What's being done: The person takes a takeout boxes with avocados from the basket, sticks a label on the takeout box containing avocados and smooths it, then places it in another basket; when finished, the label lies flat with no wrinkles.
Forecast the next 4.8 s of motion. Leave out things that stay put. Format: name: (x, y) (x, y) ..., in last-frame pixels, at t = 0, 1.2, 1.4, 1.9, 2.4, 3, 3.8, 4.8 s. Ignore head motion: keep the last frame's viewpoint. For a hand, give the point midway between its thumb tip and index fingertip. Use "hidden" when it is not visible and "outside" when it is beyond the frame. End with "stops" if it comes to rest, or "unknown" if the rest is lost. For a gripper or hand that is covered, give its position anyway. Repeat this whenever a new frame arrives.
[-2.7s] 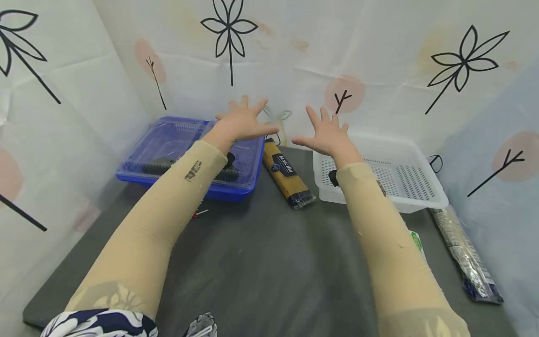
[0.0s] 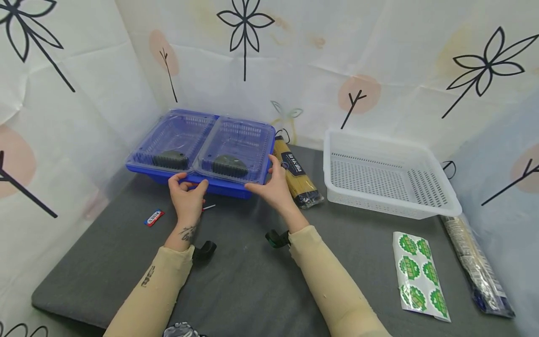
clear takeout box with avocado: (235, 151) (235, 150) (235, 150) (236, 149) (235, 147) (236, 141) (280, 171) (293, 263)
right hand: (253, 168) (249, 164) (251, 162) (250, 160) (248, 162) (251, 162) (308, 202) (329, 289)

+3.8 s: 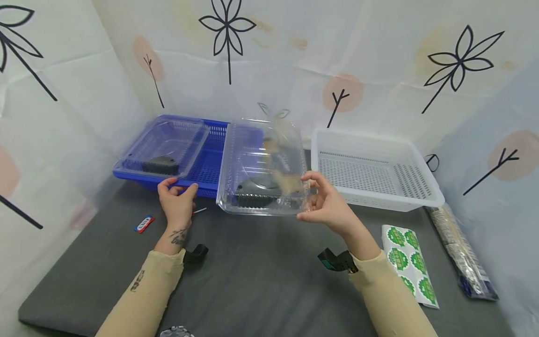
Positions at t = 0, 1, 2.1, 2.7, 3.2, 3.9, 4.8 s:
clear takeout box with avocado: (263, 168) (282, 260) (292, 263) (288, 251) (288, 240) (289, 227) (293, 228)
sheet of green labels: (409, 264) (409, 264) (409, 264) (409, 264) (409, 264) (409, 264) (405, 254)
left hand: (181, 181) (181, 181) (249, 237) (245, 246) (244, 242) (247, 232) (246, 231)
right hand: (295, 199) (320, 284) (332, 257) (344, 254) (326, 251) (330, 232) (426, 297)

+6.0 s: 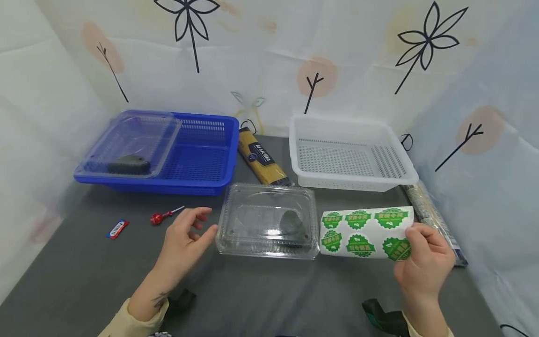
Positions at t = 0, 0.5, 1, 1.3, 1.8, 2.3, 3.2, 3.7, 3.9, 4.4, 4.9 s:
sheet of green labels: (366, 233) (298, 210) (284, 200) (297, 196) (388, 214) (386, 221) (383, 238) stops
round green label: (397, 248) (327, 225) (298, 226) (301, 235) (267, 223) (253, 216) (271, 210) stops
left hand: (212, 219) (278, 226) (290, 224) (285, 237) (255, 229) (250, 215) (259, 212) (261, 220) (262, 223) stops
right hand: (404, 229) (329, 201) (305, 206) (330, 203) (425, 216) unknown

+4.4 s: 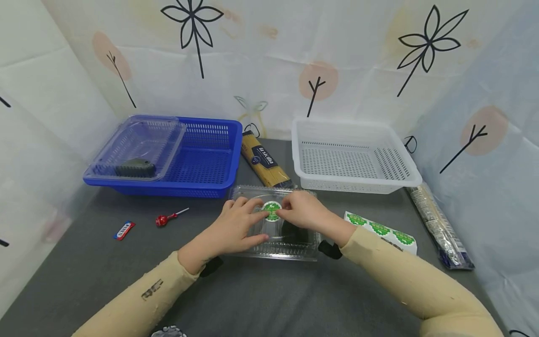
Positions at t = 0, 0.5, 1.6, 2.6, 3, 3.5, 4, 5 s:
left hand: (265, 226) (265, 226) (235, 213) (227, 215) (233, 217) stops
right hand: (275, 215) (270, 223) (340, 182) (413, 175) (407, 174) stops

